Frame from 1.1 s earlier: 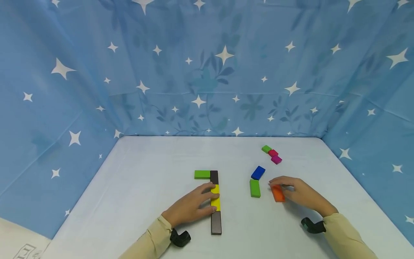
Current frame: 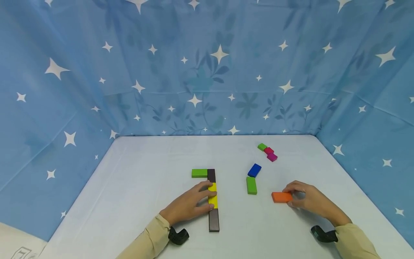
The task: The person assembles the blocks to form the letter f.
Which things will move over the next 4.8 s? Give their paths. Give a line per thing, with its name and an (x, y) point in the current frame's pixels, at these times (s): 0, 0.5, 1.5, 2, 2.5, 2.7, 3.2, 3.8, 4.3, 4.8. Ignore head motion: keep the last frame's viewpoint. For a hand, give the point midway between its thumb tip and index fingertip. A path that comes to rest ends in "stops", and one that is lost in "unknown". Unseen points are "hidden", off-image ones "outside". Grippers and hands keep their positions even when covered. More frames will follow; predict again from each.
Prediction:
orange rectangular block: (282, 197) (274, 189) (238, 170) (225, 172) stops
right hand: (289, 199) (282, 192) (244, 171) (232, 174) (228, 175) (229, 175) (228, 175) (231, 170) (244, 169) (257, 175)

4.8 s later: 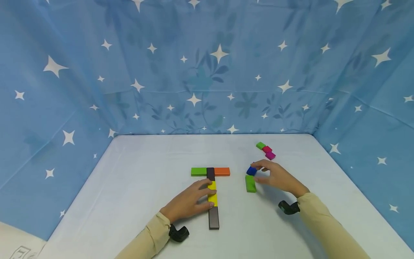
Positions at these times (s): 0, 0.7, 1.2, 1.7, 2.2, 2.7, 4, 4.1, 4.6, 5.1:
green rectangular block: (250, 183) (250, 186) (251, 189) (249, 190) (247, 188) (246, 187) (247, 178) (246, 176) (239, 163) (228, 154)
right hand: (256, 173) (255, 183) (255, 187) (256, 188) (252, 188) (252, 186) (253, 177) (252, 174) (245, 162) (232, 151)

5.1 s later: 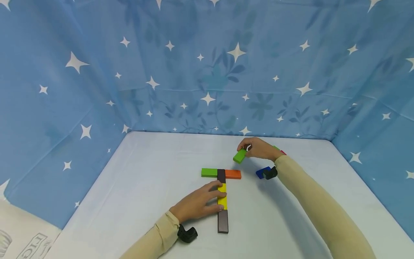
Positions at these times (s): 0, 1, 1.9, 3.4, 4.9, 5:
green rectangular block: (240, 156) (224, 159) (221, 163) stops
right hand: (245, 154) (227, 156) (224, 161) (253, 156) (270, 174) (269, 173)

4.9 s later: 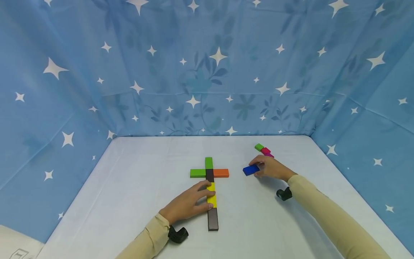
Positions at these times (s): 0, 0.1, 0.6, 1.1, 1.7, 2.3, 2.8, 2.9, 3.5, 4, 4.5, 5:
blue rectangular block: (251, 170) (251, 170) (249, 169) (243, 164) (232, 153) (218, 144) (214, 149) (214, 148) (212, 150) stops
right hand: (255, 171) (255, 170) (254, 171) (248, 165) (237, 155) (223, 146) (221, 148) (221, 149) (218, 149) stops

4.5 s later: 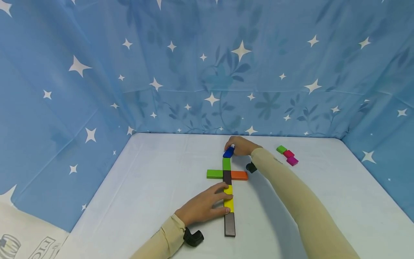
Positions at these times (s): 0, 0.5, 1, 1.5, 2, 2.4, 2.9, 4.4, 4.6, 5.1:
small magenta block: (292, 161) (292, 161) (292, 161) (292, 161) (292, 161) (292, 161) (297, 163) (292, 165) (291, 163) (279, 156)
right hand: (234, 153) (234, 152) (233, 150) (246, 145) (278, 154) (292, 164) (299, 166) (294, 168) (293, 166) (281, 159)

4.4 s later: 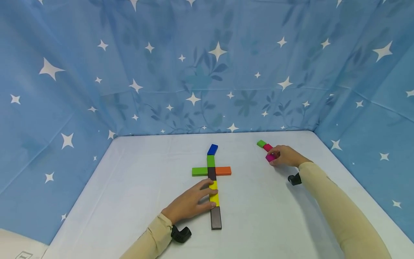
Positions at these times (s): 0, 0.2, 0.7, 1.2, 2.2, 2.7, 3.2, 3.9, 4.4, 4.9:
small magenta block: (271, 158) (270, 156) (259, 150) (246, 145) (226, 143) (223, 144) (222, 144) stops
right hand: (273, 160) (272, 158) (261, 153) (248, 149) (228, 146) (225, 147) (223, 147) stops

